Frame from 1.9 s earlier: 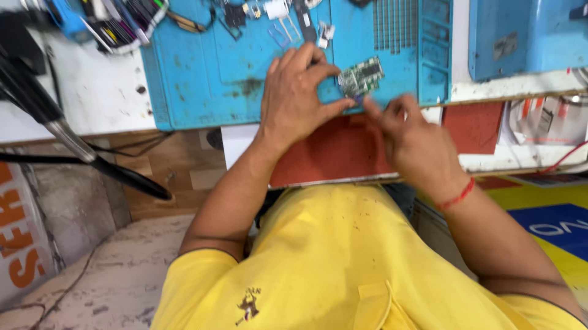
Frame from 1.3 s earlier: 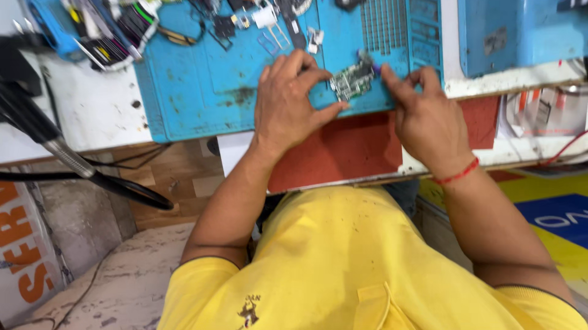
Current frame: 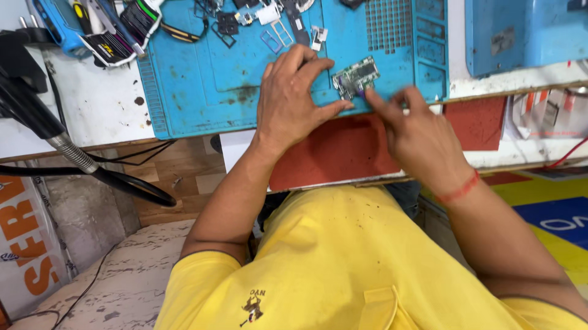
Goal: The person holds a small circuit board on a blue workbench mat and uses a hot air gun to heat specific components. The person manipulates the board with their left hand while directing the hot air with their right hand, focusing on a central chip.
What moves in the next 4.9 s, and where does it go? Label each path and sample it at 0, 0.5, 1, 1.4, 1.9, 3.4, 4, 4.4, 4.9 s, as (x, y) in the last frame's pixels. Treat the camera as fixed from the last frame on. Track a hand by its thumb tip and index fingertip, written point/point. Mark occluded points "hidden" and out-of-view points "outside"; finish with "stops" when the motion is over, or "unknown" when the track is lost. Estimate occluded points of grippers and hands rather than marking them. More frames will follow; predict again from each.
purple toothbrush: (360, 92) (379, 78) (373, 74) (359, 90) (371, 61) (375, 63) (366, 94) (359, 100) (356, 95)
left hand: (346, 108)/(329, 65) (351, 101)/(337, 68) (342, 102)/(328, 71) (344, 104)/(328, 73) stops
right hand: (380, 117)/(361, 87) (392, 113)/(374, 79) (392, 116)/(379, 78) (388, 115)/(368, 88) (390, 103)/(372, 66) (398, 94)/(370, 67) (389, 119)/(368, 84) (393, 128)/(371, 99) (379, 118)/(361, 88)

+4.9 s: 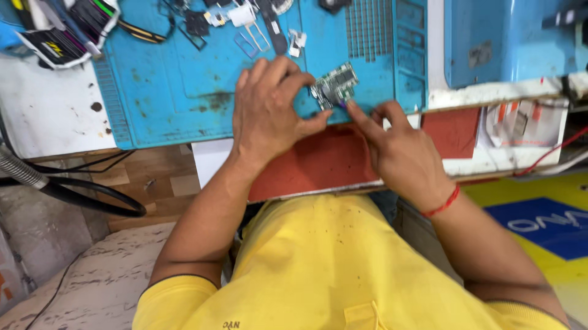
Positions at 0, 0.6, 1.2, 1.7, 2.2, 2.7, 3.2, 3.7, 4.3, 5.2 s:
purple toothbrush: (342, 103) (352, 97) (359, 78) (351, 81) (343, 94) (350, 94) (368, 70) (355, 84) (334, 86) (355, 108)
left hand: (326, 113)/(310, 80) (328, 116)/(313, 87) (330, 115)/(312, 87) (328, 113)/(312, 85) (329, 112)/(310, 86) (331, 110)/(313, 81) (327, 112)/(311, 85) (327, 112)/(310, 84) (327, 112)/(310, 76) (338, 118)/(321, 75)
right hand: (364, 127)/(347, 96) (374, 131)/(359, 101) (381, 118)/(361, 82) (378, 115)/(356, 86) (376, 120)/(353, 89) (372, 126)/(358, 97) (384, 106)/(369, 72) (380, 123)/(362, 91) (367, 125)/(346, 94) (383, 134)/(365, 102)

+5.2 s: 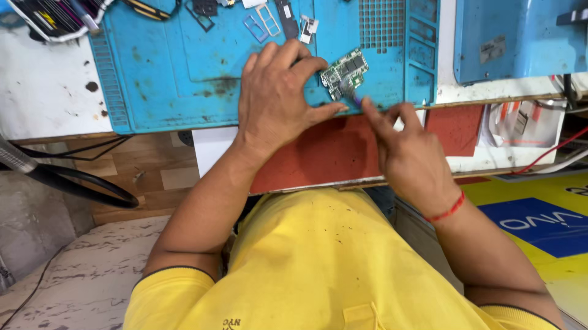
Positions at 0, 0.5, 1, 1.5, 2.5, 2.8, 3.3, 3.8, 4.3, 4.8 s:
purple toothbrush: (356, 100) (356, 87) (371, 63) (367, 59) (361, 81) (347, 103) (351, 101) (349, 99) (360, 80) (346, 67)
right hand: (383, 127)/(367, 93) (390, 118)/(367, 89) (386, 105)/(373, 67) (385, 105)/(370, 65) (387, 126)/(368, 91) (377, 137)/(358, 97) (367, 123)/(356, 86) (370, 127)/(357, 95) (374, 114)/(364, 81) (373, 111)/(349, 72)

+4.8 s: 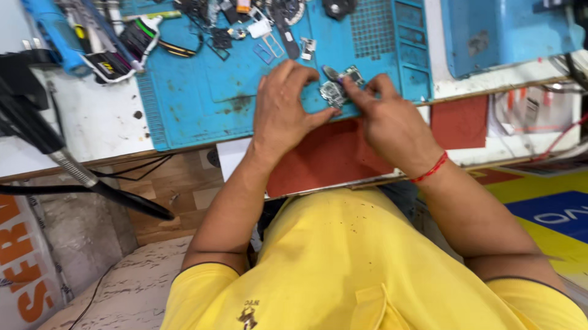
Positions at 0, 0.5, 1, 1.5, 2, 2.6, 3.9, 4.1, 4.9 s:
small green circuit board: (341, 87) (340, 88) (337, 88) (337, 87) (339, 96) (340, 80) (335, 80) (334, 72) (336, 90)
purple toothbrush: (340, 80) (358, 84) (347, 87) (358, 80) (350, 97) (355, 87) (343, 89) (346, 70) (335, 107)
left hand: (337, 115)/(317, 84) (332, 114)/(315, 83) (331, 114)/(316, 88) (334, 114)/(317, 89) (335, 121)/(317, 95) (337, 113)/(318, 91) (330, 110)/(313, 86) (330, 106)/(313, 83) (328, 114)/(312, 90)
right hand: (369, 116)/(343, 84) (380, 114)/(357, 85) (369, 118)/(343, 88) (380, 114)/(362, 88) (378, 123)/(355, 98) (379, 122)/(363, 93) (364, 120)/(344, 88) (365, 119)/(351, 89) (365, 121)/(344, 94)

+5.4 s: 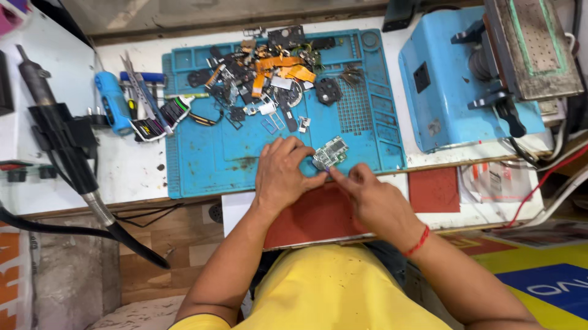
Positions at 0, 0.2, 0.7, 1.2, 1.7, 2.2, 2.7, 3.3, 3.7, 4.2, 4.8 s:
purple toothbrush: (327, 169) (334, 156) (329, 164) (326, 162) (338, 148) (336, 162) (334, 162) (345, 143) (332, 154) (331, 151) (329, 144)
right hand: (356, 181)/(338, 157) (352, 178)/(333, 152) (354, 177)/(337, 153) (358, 177)/(339, 154) (361, 169)/(342, 144) (367, 177)/(345, 156) (363, 178)/(343, 157) (366, 180)/(343, 157) (358, 165)/(333, 153) (362, 164)/(331, 158) (363, 160)/(335, 155)

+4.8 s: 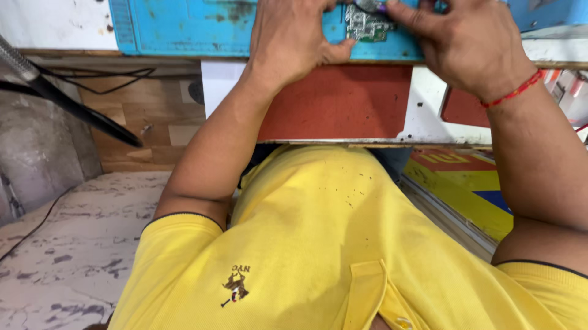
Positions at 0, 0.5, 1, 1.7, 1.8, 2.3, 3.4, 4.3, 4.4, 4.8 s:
small green circuit board: (370, 21) (374, 20) (382, 22) (381, 26) (383, 28) (377, 22) (383, 13) (384, 19) (382, 14) (384, 24)
purple toothbrush: (380, 7) (377, 25) (371, 40) (385, 47) (401, 34) (401, 35) (380, 30) (372, 48) (408, 12) (390, 48)
left hand: (352, 47)/(339, 8) (356, 47)/(355, 3) (356, 47)/outside (364, 52)/(356, 12) (363, 51)/(357, 12) (361, 47)/(354, 5) (364, 43)/(361, 3) (365, 49)/(356, 10) stops
right hand: (422, 43)/(386, 27) (414, 61)/(382, 32) (419, 54)/(387, 26) (420, 75)/(399, 35) (419, 66)/(401, 21) (413, 62)/(406, 27) (419, 57)/(403, 13) (406, 71)/(398, 35) (405, 75)/(401, 39) (415, 74)/(407, 31)

